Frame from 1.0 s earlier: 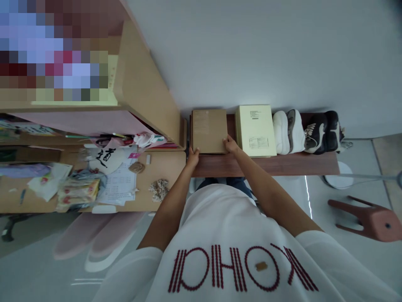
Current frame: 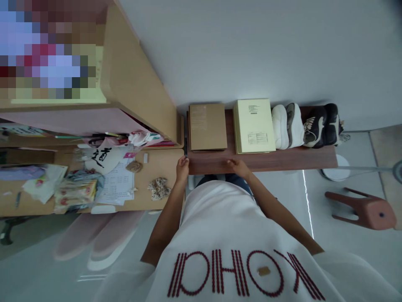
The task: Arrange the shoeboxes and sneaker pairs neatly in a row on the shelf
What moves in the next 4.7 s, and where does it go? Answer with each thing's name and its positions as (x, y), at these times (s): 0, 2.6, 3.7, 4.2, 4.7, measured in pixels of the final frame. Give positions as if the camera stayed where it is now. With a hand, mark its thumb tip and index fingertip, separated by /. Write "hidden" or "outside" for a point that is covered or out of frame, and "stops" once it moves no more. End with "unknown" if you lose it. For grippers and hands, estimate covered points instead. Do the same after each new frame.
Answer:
brown shoebox: (208, 127) (205, 121) (201, 122) (205, 123) (214, 121)
left hand: (188, 159)/(186, 157) (189, 132)/(198, 136) (199, 136)/(197, 134) (190, 133)/(200, 136) unknown
right hand: (227, 162)/(226, 162) (219, 131)/(227, 128) (210, 134)/(209, 130) (214, 133)/(215, 129) (232, 132)/(230, 124)

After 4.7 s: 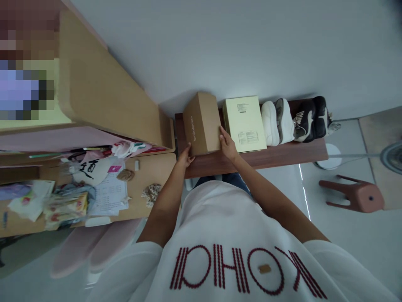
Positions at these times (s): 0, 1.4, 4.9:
right hand: (220, 135)/(219, 126) (207, 138)/(209, 135) (252, 132)/(246, 127)

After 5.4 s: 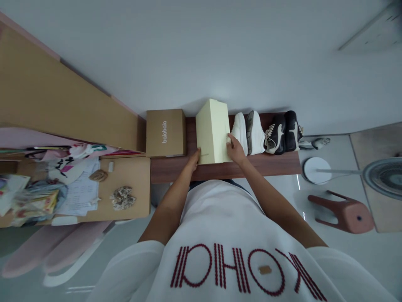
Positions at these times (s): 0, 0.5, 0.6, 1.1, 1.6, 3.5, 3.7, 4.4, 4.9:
pale yellow shoebox: (213, 133) (210, 134) (209, 134) (206, 136) (205, 136) stops
white sneaker: (239, 133) (239, 133) (239, 133) (239, 133) (239, 133) hidden (237, 134) (231, 130) (229, 131)
white sneaker: (255, 133) (255, 133) (255, 133) (255, 133) (255, 133) (253, 132) (255, 131) (250, 129) (247, 129)
right hand: (225, 141)/(228, 134) (222, 142)/(222, 140) (220, 143)/(220, 143) (216, 146)/(217, 146) (215, 146)/(216, 145) (251, 151)/(254, 149) (252, 149)/(255, 148) (248, 147)/(248, 149) (244, 148)/(244, 149)

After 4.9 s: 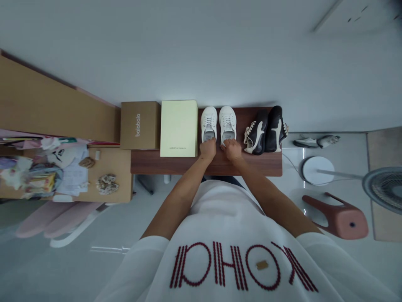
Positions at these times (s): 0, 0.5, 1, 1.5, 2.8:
left hand: (214, 145)/(214, 143) (214, 146)/(212, 141) (242, 151)/(241, 144) unknown
right hand: (222, 146)/(223, 147) (224, 146)/(225, 147) (257, 146)/(256, 147) (268, 151)/(273, 146) (269, 147)/(267, 146)

